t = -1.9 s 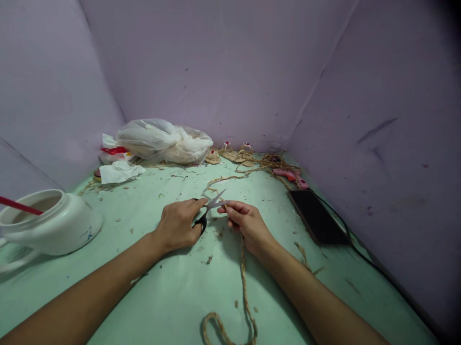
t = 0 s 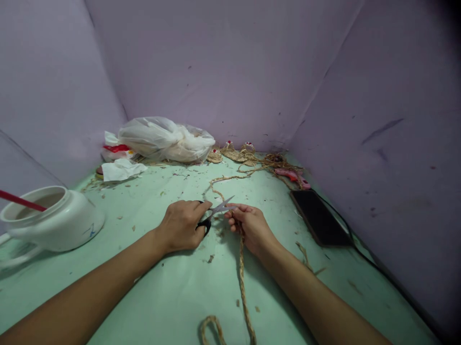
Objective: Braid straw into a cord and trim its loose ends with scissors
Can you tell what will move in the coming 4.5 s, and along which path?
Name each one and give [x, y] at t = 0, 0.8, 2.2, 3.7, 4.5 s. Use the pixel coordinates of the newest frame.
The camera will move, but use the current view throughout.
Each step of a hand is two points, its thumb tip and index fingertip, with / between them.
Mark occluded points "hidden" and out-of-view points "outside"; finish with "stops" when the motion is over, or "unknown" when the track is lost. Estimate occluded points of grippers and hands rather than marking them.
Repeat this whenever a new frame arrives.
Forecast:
black-handled scissors: [213, 211] [212, 210] [199, 196] [222, 230] [216, 218]
braided straw cord: [239, 226] [239, 228] [239, 225] [248, 224] [240, 219]
left hand: [201, 224]/[211, 206] [200, 223]/[210, 201] [199, 209]/[201, 197] [207, 238]/[223, 224] [204, 230]/[218, 216]
right hand: [231, 212]/[227, 207] [229, 213]/[224, 206] [231, 207]/[229, 202] [240, 207]/[242, 189] [245, 200]/[248, 186]

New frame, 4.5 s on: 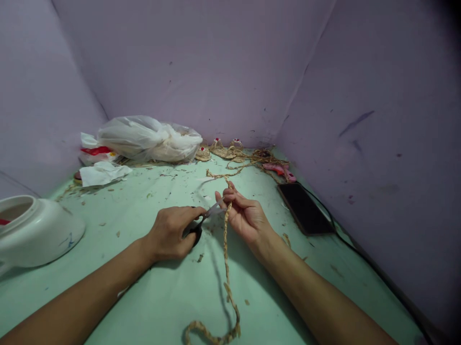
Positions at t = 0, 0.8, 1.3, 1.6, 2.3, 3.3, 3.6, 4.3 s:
black-handled scissors: [204, 218] [192, 202] [198, 201] [203, 208] [208, 218] [197, 205] [198, 206] [218, 238]
braided straw cord: [227, 217] [203, 222] [211, 217] [217, 216] [212, 214] [206, 214] [204, 213] [232, 204]
left hand: [192, 230]/[205, 215] [209, 217]/[197, 198] [207, 218]/[202, 205] [193, 226]/[202, 204] [201, 234]/[208, 206] [198, 221]/[204, 211] [207, 222]/[203, 207] [215, 256]/[217, 245]
right hand: [231, 197]/[233, 183] [210, 209]/[207, 207] [208, 210]/[212, 211] [214, 204]/[216, 201] [213, 206]/[215, 204] [210, 209]/[217, 208] [212, 205]/[212, 200] [232, 188]/[231, 181]

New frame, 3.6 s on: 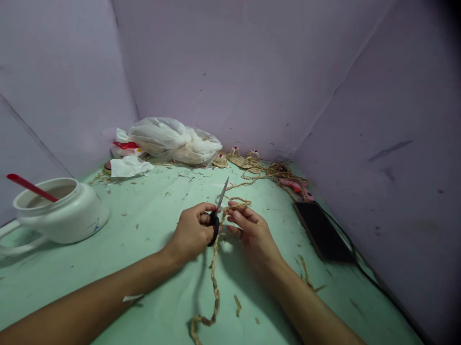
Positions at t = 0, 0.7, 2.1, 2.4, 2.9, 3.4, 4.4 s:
black-handled scissors: [218, 211] [233, 247] hidden [238, 279] [219, 211] [219, 212] [217, 215]
braided straw cord: [223, 218] [251, 214] [251, 215] [250, 217] [248, 230] [247, 233] [244, 237]
left hand: [226, 228]/[221, 213] [229, 264]/[231, 253] unknown
right hand: [233, 212]/[232, 207] [254, 198]/[253, 191] [254, 198]/[247, 194] [249, 201]/[244, 197] [237, 214]/[232, 210] [236, 217]/[231, 211] [230, 225]/[226, 219]

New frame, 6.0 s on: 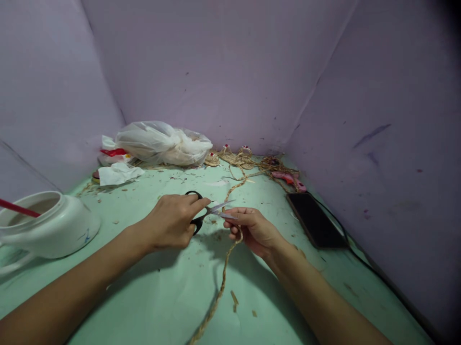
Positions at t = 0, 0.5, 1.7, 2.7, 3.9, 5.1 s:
braided straw cord: [240, 232] [243, 232] [218, 219] [237, 226] [221, 217] [233, 219]
left hand: [188, 222]/[208, 204] [186, 222]/[209, 208] [223, 231]/[215, 216] [200, 225]/[211, 205] [227, 228]/[218, 215] [201, 226]/[210, 203]
right hand: [225, 217]/[225, 217] [225, 218]/[224, 216] [217, 220]/[217, 211] [226, 215]/[219, 209] [217, 216]/[213, 212] [231, 203]/[225, 200]

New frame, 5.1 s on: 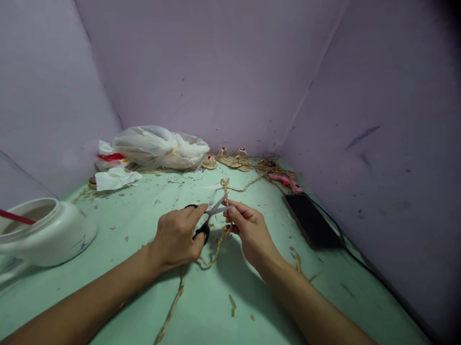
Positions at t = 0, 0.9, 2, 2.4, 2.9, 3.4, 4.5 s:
black-handled scissors: [208, 216] [207, 218] [195, 194] [197, 202] [198, 202] [205, 216] hidden
braided straw cord: [230, 222] [221, 220] [212, 223] [205, 226] [221, 217] [229, 220] [225, 219]
left hand: [198, 229]/[207, 207] [221, 231]/[214, 217] [211, 209]/[200, 194] [207, 213]/[199, 199] [194, 217]/[200, 200] [191, 227]/[207, 207] unknown
right hand: [227, 206]/[221, 204] [220, 214]/[222, 216] [214, 232]/[214, 235] [206, 234]/[203, 230] [215, 219]/[219, 216] [217, 224]/[221, 215] [220, 227]/[219, 213]

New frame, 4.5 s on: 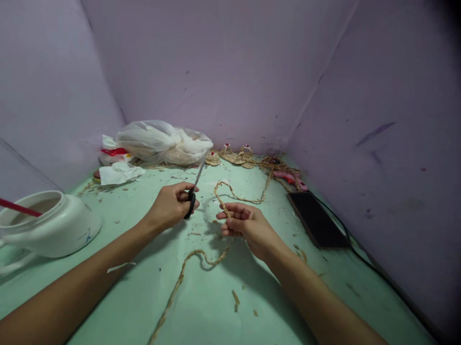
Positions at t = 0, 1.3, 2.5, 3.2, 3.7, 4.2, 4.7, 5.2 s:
black-handled scissors: hidden [209, 211] [202, 205] [210, 211] [216, 216] [211, 207] [210, 211] [199, 194]
braided straw cord: [228, 216] [229, 216] [230, 218] [216, 224] [219, 234] [231, 222] [234, 224] [209, 227]
right hand: [224, 224]/[223, 209] [224, 214]/[223, 203] [227, 222]/[222, 214] [224, 210]/[224, 205] [216, 222]/[219, 214] [229, 216]/[226, 204] [225, 213]/[226, 212] [204, 236]/[205, 229]

